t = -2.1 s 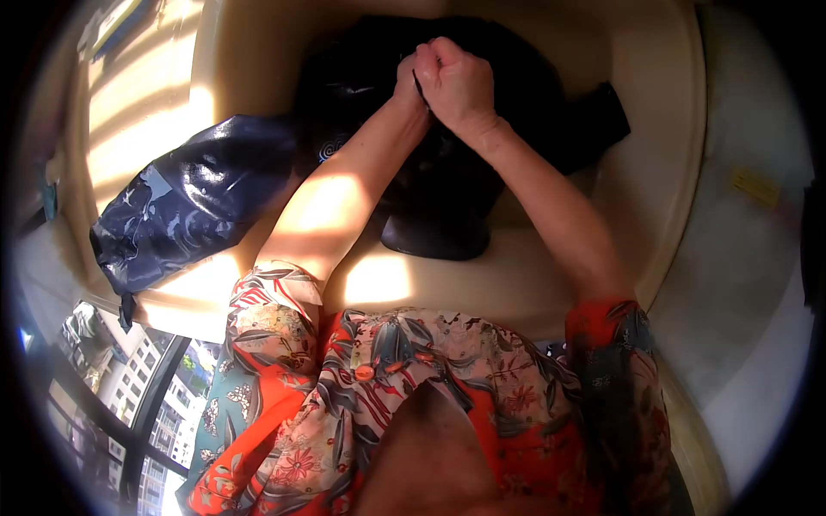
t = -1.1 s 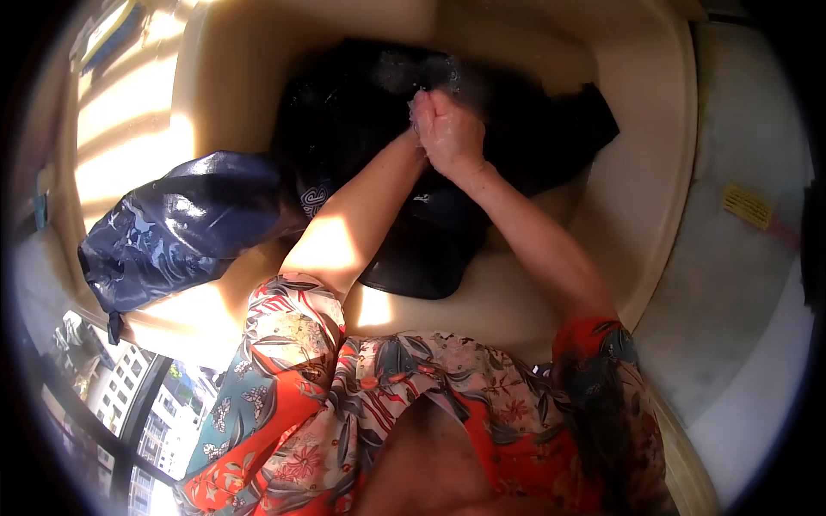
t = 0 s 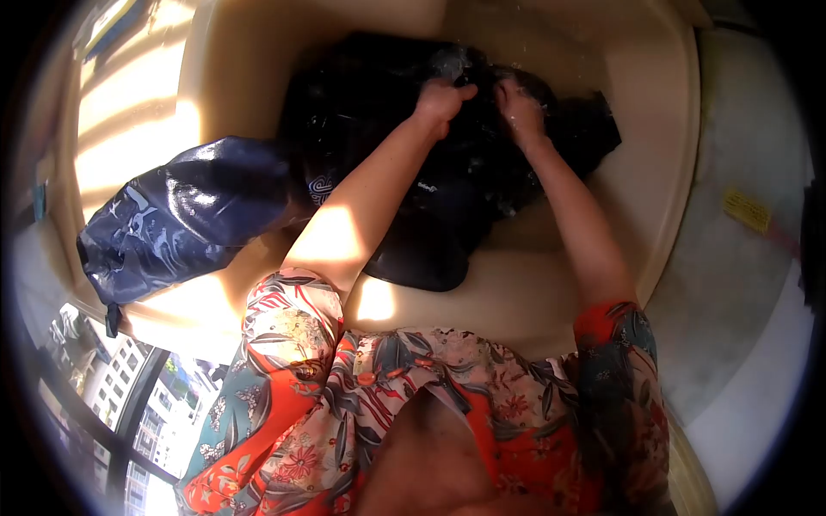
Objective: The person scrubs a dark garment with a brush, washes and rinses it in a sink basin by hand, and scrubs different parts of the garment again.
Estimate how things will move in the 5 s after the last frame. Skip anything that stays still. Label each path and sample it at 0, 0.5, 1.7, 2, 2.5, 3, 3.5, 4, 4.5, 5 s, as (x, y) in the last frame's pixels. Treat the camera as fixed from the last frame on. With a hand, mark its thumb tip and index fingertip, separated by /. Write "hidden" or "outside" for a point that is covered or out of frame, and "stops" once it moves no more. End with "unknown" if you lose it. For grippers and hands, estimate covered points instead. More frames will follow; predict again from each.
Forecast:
dark navy wet jacket: (368, 135) (375, 129) (378, 127) (375, 130) (417, 161) (430, 160) (406, 196) (333, 215) (317, 198) (317, 198)
left hand: (475, 87)/(468, 84) (441, 84)/(466, 81) (445, 73)/(456, 74) (448, 82)/(463, 81) (453, 49)/(456, 63) (484, 64)/(484, 64) (471, 86)/(478, 85) (371, 183)/(381, 121) (300, 96)/(306, 69) (287, 73)/(300, 64)
right hand: (493, 81)/(502, 83) (446, 72)/(452, 86) (459, 64)/(460, 76) (459, 66)/(461, 82) (514, 63)/(519, 66) (511, 66)/(507, 72) (541, 114)/(522, 116) (414, 102)/(412, 104) (428, 136)/(412, 105) (356, 132)/(358, 83)

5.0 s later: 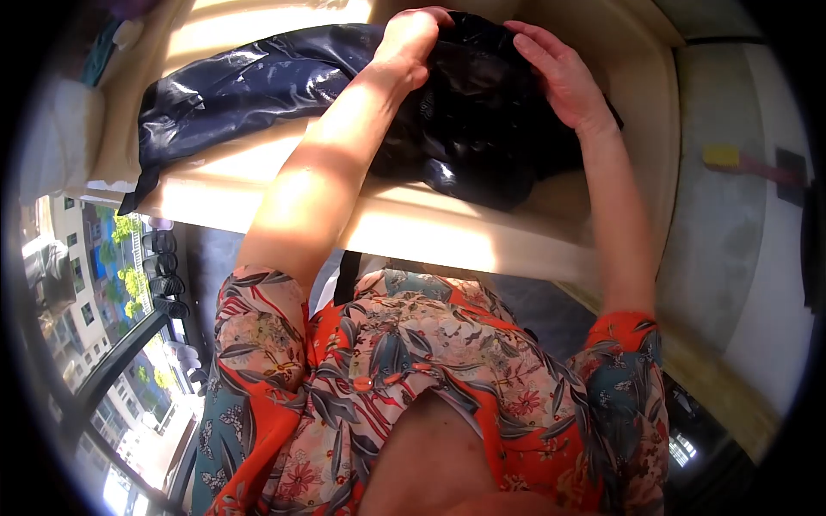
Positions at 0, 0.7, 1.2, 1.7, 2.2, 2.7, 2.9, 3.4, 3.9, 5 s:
dark navy wet jacket: (439, 110) (424, 125) (462, 129) (446, 121) (371, 84) (399, 87) (457, 98) (481, 110) (467, 134) (479, 131)
left hand: (446, 19)/(454, 18) (435, 4)/(445, 14) (447, 15)/(459, 27) (485, 15)/(478, 19) (161, 89)/(156, 106) outside (408, 31)/outside (453, 15)/outside (423, 8)/(438, 20) (471, 34)/(471, 37)
right hand: (513, 45)/(501, 33) (451, 8)/(456, 22) (453, 4)/(460, 22) (493, 93)/(499, 103) (464, 59)/(469, 73) outside outside (516, 9)/(505, 4) (425, 4)/(432, 21) (484, 35)/(474, 53)

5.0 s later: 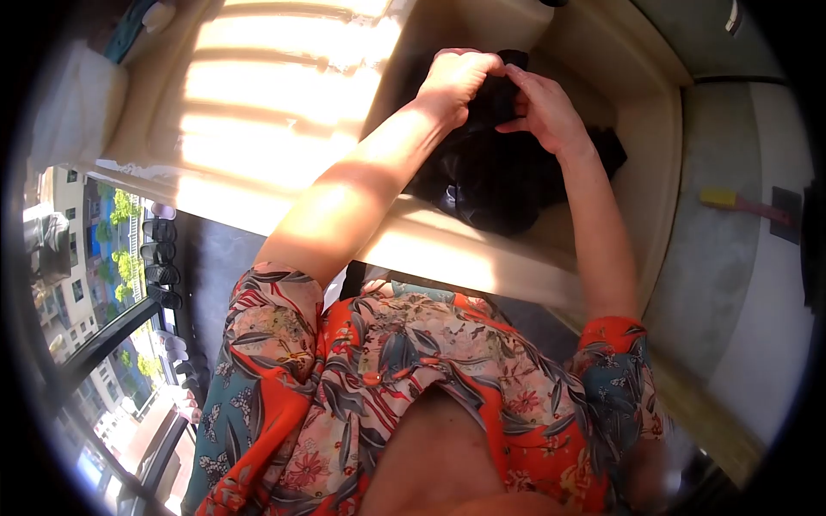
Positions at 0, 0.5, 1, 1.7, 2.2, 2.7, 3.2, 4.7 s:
dark navy wet jacket: (497, 155) (494, 153) (497, 149) (477, 139) (467, 148) (444, 137) (482, 64) (483, 108)
left hand: (501, 67)/(500, 69) (492, 92)/(471, 62) (485, 71)/(489, 78) (459, 25)/(463, 32) (427, 38)/(435, 46) (387, 8)/(406, 12) outside (149, 69)/(152, 66)
right hand: (511, 68)/(498, 82) (525, 98)/(520, 99) (554, 97)/(549, 93) (508, 62)/(504, 51) (430, 19)/(443, 27) (452, 11)/(442, 22) outside (454, 30)/(444, 25)

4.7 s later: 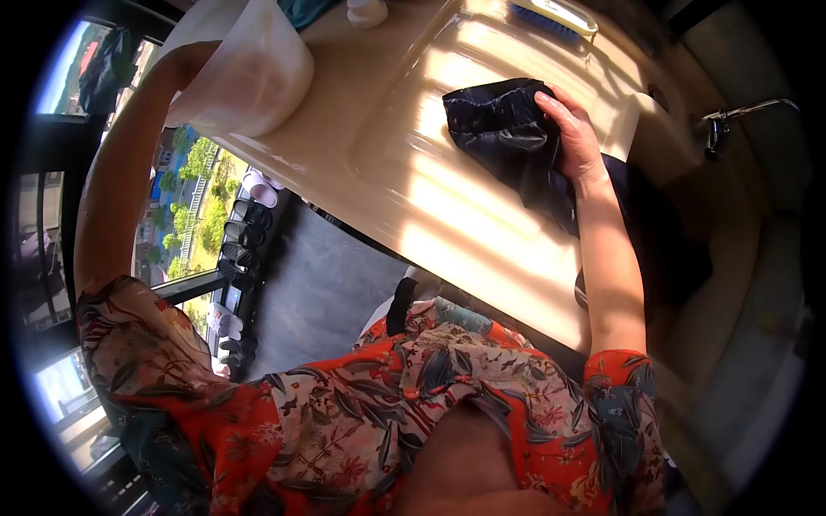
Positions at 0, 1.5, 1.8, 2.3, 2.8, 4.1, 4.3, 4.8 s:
dark navy wet jacket: (555, 181) (550, 182) (553, 181) (563, 157) (586, 160) (594, 189) (593, 204) (609, 196)
left hand: (243, 65)/(246, 60) (481, 113)/(466, 106) (475, 112)/(462, 103) (491, 45)/(500, 50) (474, 64)/(498, 71) (508, 43)/(510, 53) (517, 65)/(513, 57) (490, 47)/(502, 40)
right hand: (541, 97)/(533, 88) (533, 100)/(521, 92) (542, 105)/(530, 89) (540, 50)/(537, 45) (474, 58)/(483, 74) (577, 110)/(575, 82) (574, 171)/(587, 119) (624, 209)/(620, 202)

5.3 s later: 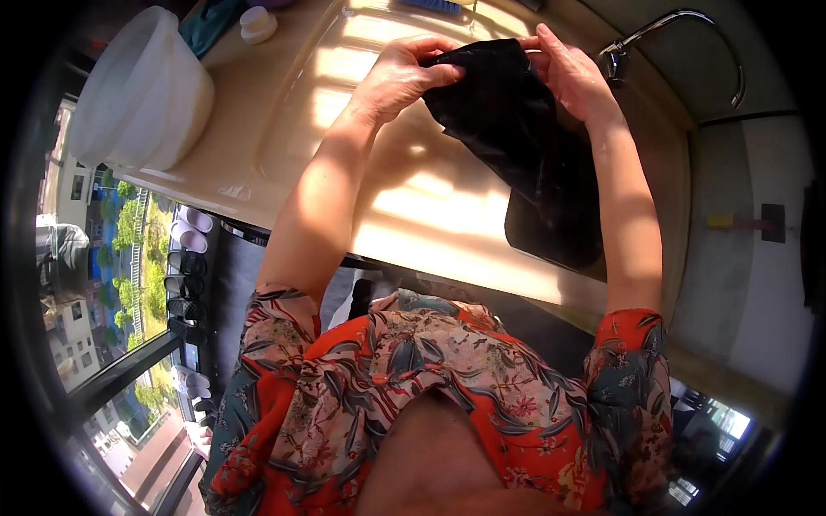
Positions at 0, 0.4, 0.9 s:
left hand: (460, 74)/(465, 57) (467, 73)/(464, 51) (490, 91)/(486, 69)
right hand: (542, 34)/(521, 46) (484, 58)/(487, 65) (516, 31)/(523, 42)

